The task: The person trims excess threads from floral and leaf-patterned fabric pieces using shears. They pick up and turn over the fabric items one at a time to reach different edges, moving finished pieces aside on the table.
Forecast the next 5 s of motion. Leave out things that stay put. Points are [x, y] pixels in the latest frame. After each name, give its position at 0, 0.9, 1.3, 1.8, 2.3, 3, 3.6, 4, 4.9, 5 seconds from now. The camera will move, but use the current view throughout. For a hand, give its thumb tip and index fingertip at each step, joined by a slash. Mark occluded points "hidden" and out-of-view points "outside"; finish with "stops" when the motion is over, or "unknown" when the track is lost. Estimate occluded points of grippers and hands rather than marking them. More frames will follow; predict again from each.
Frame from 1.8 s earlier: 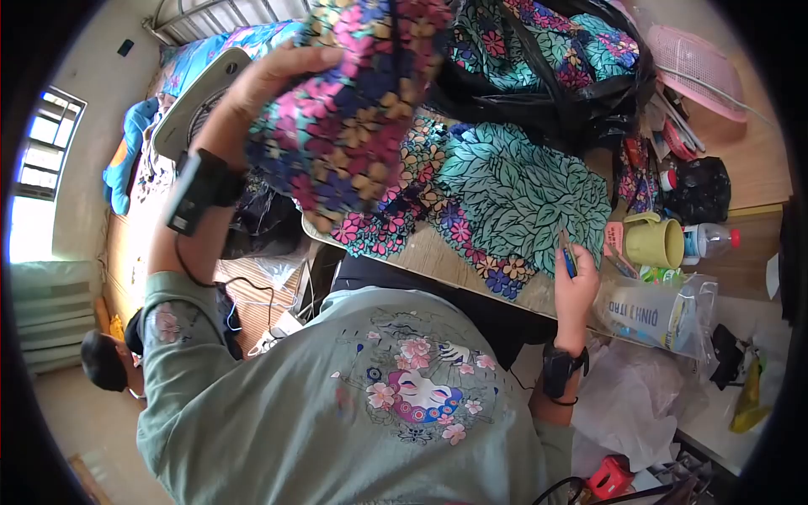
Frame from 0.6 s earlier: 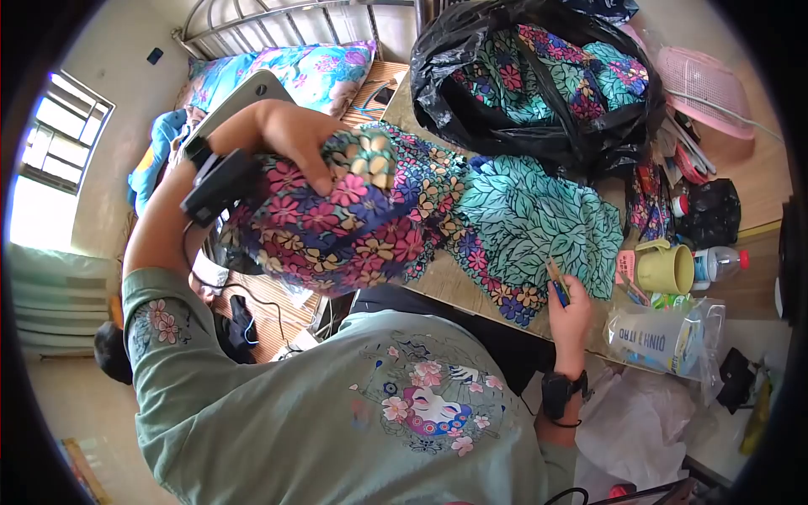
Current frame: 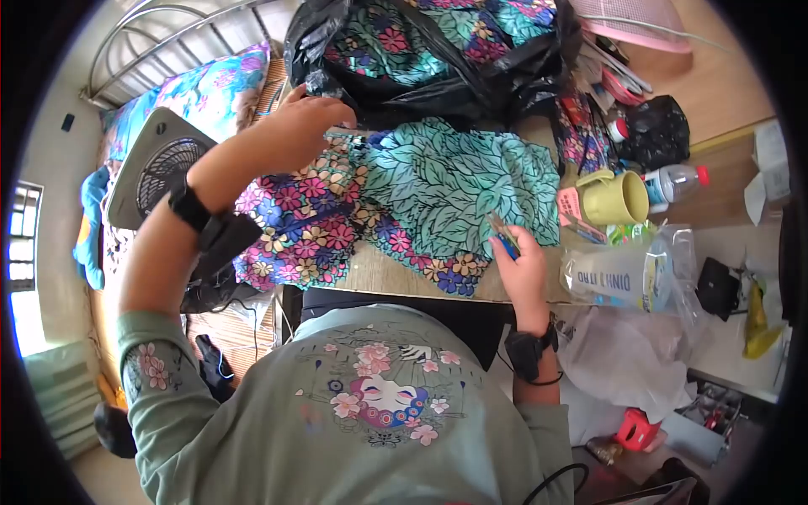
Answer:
blue-handled thread snips: [505, 237] [527, 190] [463, 228] [331, 240] [330, 241] [329, 241] [502, 239] [523, 240] [514, 244] [514, 243]
pink and blue floral fabric piece: [300, 217] [300, 217] [300, 217] [281, 212] [270, 211] [283, 208] [294, 211] stops
left hand: [329, 150]/[354, 127] [446, 224]/[462, 189] [257, 121]/[247, 100] [251, 183]/[238, 163] [247, 190]/[240, 155] [250, 188]/[255, 165] [305, 214]/[311, 164] [302, 212]/[306, 163] stops
right hand: [495, 240]/[506, 229] [522, 191]/[535, 182] [441, 226]/[446, 213] [327, 253]/[332, 205] [326, 254]/[336, 214] [326, 252]/[332, 207] [486, 234]/[490, 217] [514, 235]/[519, 223] [503, 243]/[513, 228] [503, 244]/[513, 228]

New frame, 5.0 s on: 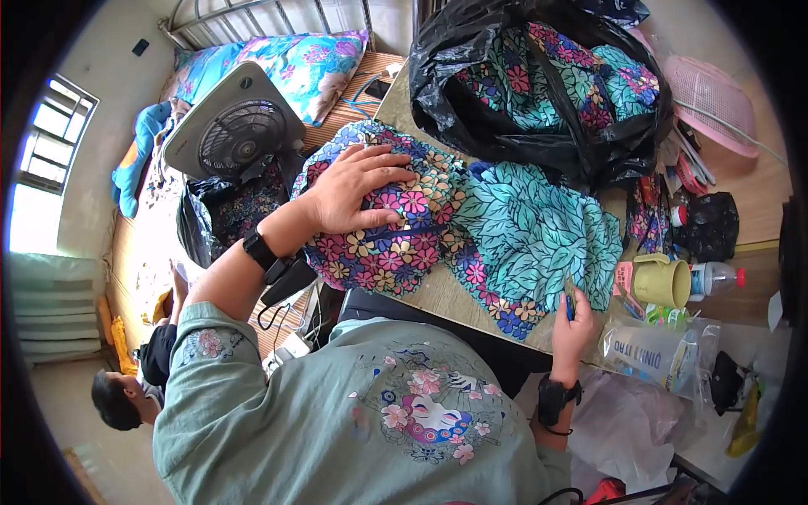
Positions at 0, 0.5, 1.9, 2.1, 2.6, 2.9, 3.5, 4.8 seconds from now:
blue-handled thread snips: [569, 300] [572, 299] [569, 295] [554, 294] [424, 248] [422, 253] hidden hidden
pink and blue floral fabric piece: [379, 215] [376, 214] [378, 213] [377, 210] [374, 210] [370, 207] [504, 287] [512, 272]
left hand: [396, 223]/[409, 174] [390, 217]/[399, 172] [400, 186]/[399, 160] [353, 162]/[341, 124] [345, 174]/[331, 150] [341, 188]/[343, 143] [515, 284]/[536, 223] [511, 237]/[545, 208]
right hand: [560, 298]/[572, 286] [564, 295]/[575, 286] [560, 292]/[568, 280] [537, 284]/[546, 267] [414, 257]/[427, 232] [411, 258]/[425, 244] [476, 301]/[492, 271] [572, 306]/[592, 286]

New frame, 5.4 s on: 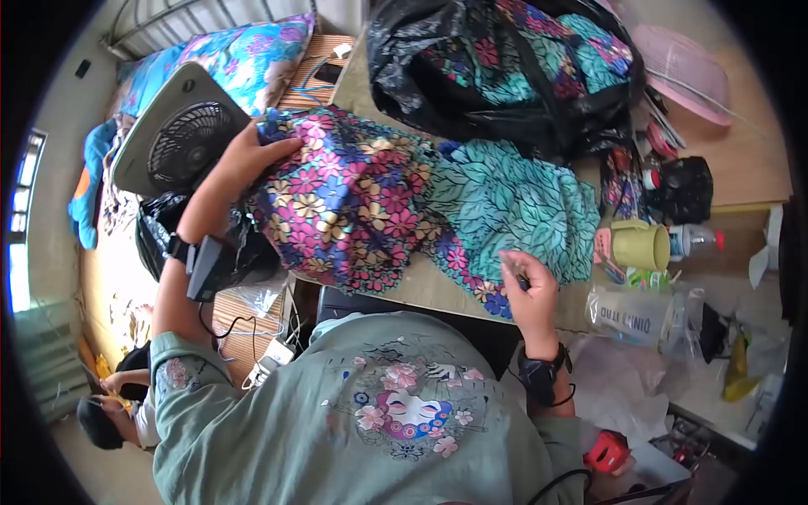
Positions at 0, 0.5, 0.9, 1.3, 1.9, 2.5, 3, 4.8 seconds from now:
blue-handled thread snips: [521, 279] [549, 281] [544, 280] [543, 283] [546, 292] [557, 288] [540, 279] [537, 276]
teal leaf-patterned fabric piece: [511, 215] [511, 215] [516, 217] [516, 220] [508, 247] stops
left hand: [295, 140]/[287, 124] [474, 255]/[502, 237] [487, 271]/[511, 254] [489, 263]/[518, 248] [489, 299]/[508, 284] [510, 280]/[537, 244] stops
right hand: [498, 268]/[500, 251] [542, 278]/[554, 265] [540, 282]/[550, 276] [540, 287]/[548, 274] [540, 301]/[549, 284] [549, 294]/[566, 271] [536, 291]/[547, 270] [534, 287]/[545, 268]

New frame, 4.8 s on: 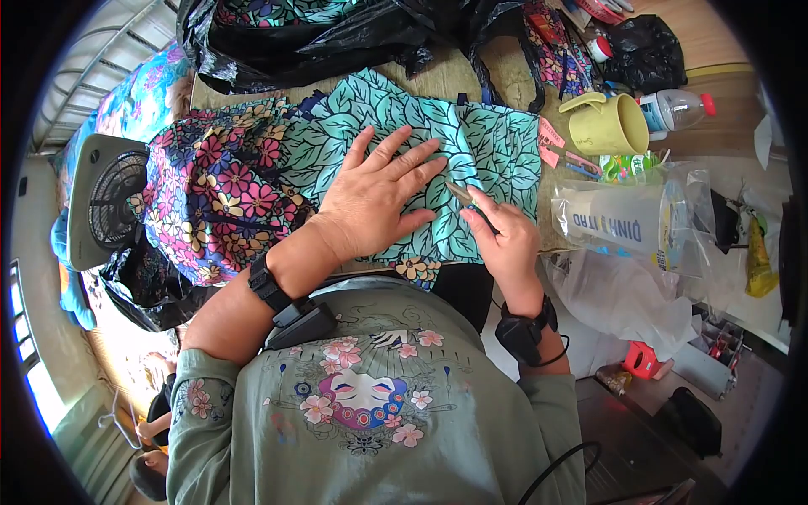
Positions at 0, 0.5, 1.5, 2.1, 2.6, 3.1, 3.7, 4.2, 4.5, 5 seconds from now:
blue-handled thread snips: [463, 198] [464, 196] [465, 193] [462, 191] [486, 198] [528, 198] [497, 182] [512, 193] [453, 201] [444, 194]
right hand: [465, 213]/[470, 186] [468, 212]/[475, 185] [468, 211]/[474, 183] [465, 209]/[470, 181] [487, 211]/[495, 185] [521, 197]/[521, 195] [480, 190]/[490, 196] [493, 195]/[508, 172] [458, 219]/[465, 189] [447, 212]/[453, 185]

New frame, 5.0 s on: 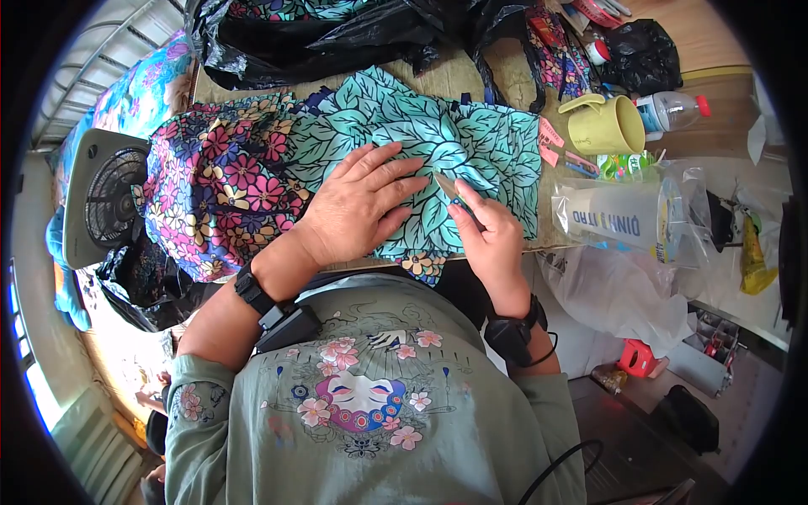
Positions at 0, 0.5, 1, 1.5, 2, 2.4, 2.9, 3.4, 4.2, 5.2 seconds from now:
blue-handled thread snips: [449, 191] [449, 189] [447, 187] [508, 180] [493, 169] [361, 172] [501, 194] [480, 191] [478, 192] [476, 186]
teal leaf-patterned fabric piece: [417, 169] [417, 169] [417, 169] [417, 169] [419, 170] [395, 163] [397, 175] [397, 176] hidden hidden
right hand: [452, 208]/[458, 182] [451, 207]/[457, 181] [451, 205]/[457, 180] [500, 195]/[500, 186] [476, 175]/[487, 167] [366, 192]/[363, 149] [484, 204]/[499, 172] [476, 204]/[489, 172] [477, 205]/[488, 174] [474, 202]/[480, 175]

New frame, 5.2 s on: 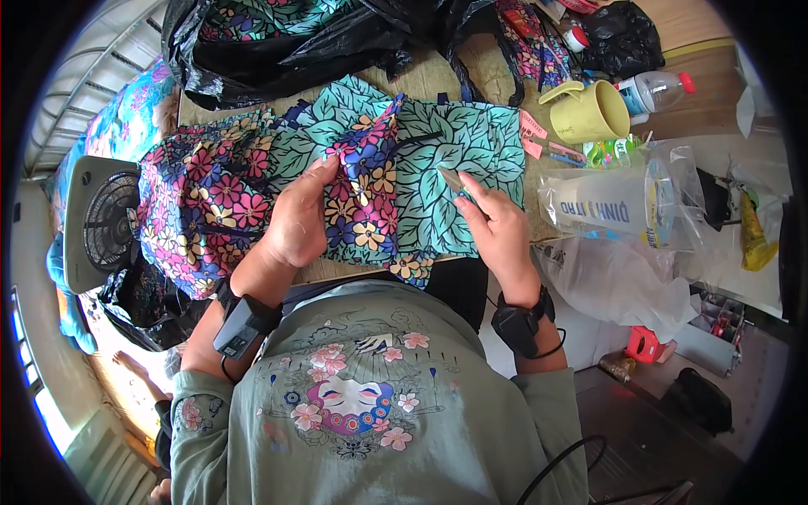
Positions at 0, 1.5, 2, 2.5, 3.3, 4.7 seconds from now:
blue-handled thread snips: [457, 186] [453, 186] [509, 179] [501, 158] [461, 138] [460, 195]
right hand: [457, 201]/[461, 174] [455, 203]/[457, 174] [494, 182]/[500, 171] [487, 167]/[497, 165] [441, 148]/[453, 142] [460, 213]/[462, 180]

